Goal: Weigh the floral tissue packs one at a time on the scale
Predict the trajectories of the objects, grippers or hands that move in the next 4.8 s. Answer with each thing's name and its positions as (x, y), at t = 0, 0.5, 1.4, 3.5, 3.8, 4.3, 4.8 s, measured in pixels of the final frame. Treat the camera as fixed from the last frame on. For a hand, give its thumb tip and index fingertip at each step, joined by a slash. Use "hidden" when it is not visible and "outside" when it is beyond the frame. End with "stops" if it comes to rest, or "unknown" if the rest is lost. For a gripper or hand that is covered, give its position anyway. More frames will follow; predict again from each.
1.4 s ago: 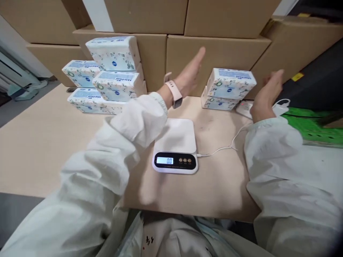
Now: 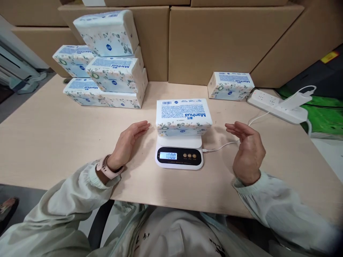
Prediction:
floral tissue pack: (230, 86) (230, 86) (230, 86) (228, 87) (225, 76) (182, 119) (182, 119)
right hand: (246, 136)/(236, 123) (232, 138)/(228, 134) (224, 135)/(222, 135) (250, 81)/(243, 82) (247, 83)/(241, 76) (212, 141)/(214, 122) (236, 137)/(235, 122)

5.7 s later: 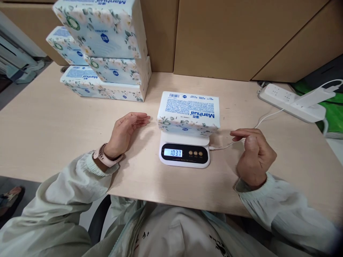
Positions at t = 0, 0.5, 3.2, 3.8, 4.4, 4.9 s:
floral tissue pack: (102, 27) (102, 27) (130, 40) (195, 116) stops
right hand: (248, 136)/(230, 135) (246, 136)/(229, 135) (159, 8)/(138, 40) (245, 132)/(243, 113) (248, 132)/(229, 125) (249, 133)/(228, 129)

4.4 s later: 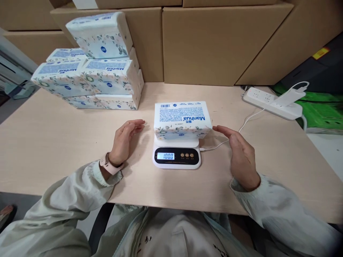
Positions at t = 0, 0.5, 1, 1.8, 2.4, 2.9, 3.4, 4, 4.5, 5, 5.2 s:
floral tissue pack: (182, 120) (182, 120) (182, 120) (239, 95) (236, 96) stops
floral tissue pack: (109, 76) (109, 76) (109, 76) (109, 76) (109, 76) (120, 82) (177, 124) (181, 122) stops
left hand: (136, 121)/(143, 123) (137, 122)/(143, 124) (141, 115)/(152, 115) (231, 73)/(227, 80) (75, 71)/(72, 69) (93, 72)/(106, 78) (152, 130)/(161, 115) (130, 119)/(140, 119) (130, 120)/(142, 121) stops
right hand: (230, 133)/(215, 127) (230, 133)/(214, 131) (218, 115)/(207, 108) (239, 99)/(258, 81) (195, 95)/(189, 88) (130, 59)/(131, 72) (211, 138)/(199, 121) (224, 130)/(212, 128) (215, 135)/(211, 133) stops

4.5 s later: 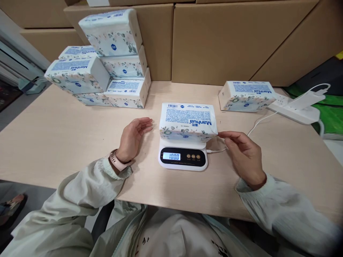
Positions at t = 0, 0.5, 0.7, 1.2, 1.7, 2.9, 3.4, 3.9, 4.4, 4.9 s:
floral tissue pack: (188, 122) (188, 122) (188, 122) (188, 122) (188, 122) (259, 79) (249, 67) stops
floral tissue pack: (126, 93) (126, 93) (126, 93) (126, 93) (126, 93) (126, 93) (126, 93) (126, 93) (126, 93) (132, 97)
right hand: (223, 137)/(219, 134) (223, 138)/(218, 136) (223, 138)/(219, 136) (222, 139)/(218, 136) (221, 139)/(217, 136) (292, 71)/(285, 68) (275, 67)/(257, 70) (317, 62)/(311, 49) (153, 94)/(153, 102) (142, 89)/(147, 93)

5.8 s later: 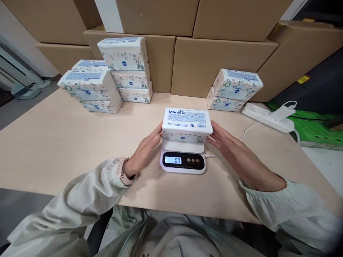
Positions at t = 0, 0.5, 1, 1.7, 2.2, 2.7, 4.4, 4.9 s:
floral tissue pack: (186, 125) (188, 124) (188, 124) (188, 124) (188, 124) (188, 124) (255, 65) (247, 64)
left hand: (161, 133)/(172, 122) (147, 127)/(155, 128) (145, 126)/(154, 128) (146, 125)/(154, 128) (146, 125)/(154, 128) (142, 127)/(155, 125) (229, 61)/(239, 78) unknown
right hand: (218, 133)/(209, 120) (228, 137)/(221, 138) (224, 138)/(221, 139) (226, 138)/(219, 140) (221, 139)/(217, 137) (219, 141)/(212, 126) unknown

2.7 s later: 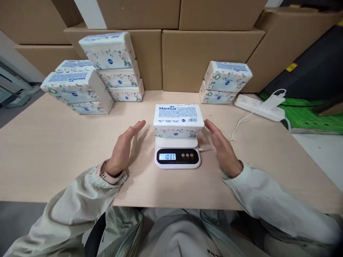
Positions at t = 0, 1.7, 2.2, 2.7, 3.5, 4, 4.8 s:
floral tissue pack: (71, 86) (71, 86) (71, 86) (71, 86) (71, 86) (68, 82) (179, 122)
floral tissue pack: (178, 121) (242, 55) (235, 55) (237, 54) (239, 57) stops
left hand: (132, 126)/(146, 123) (217, 52)/(228, 69) unknown

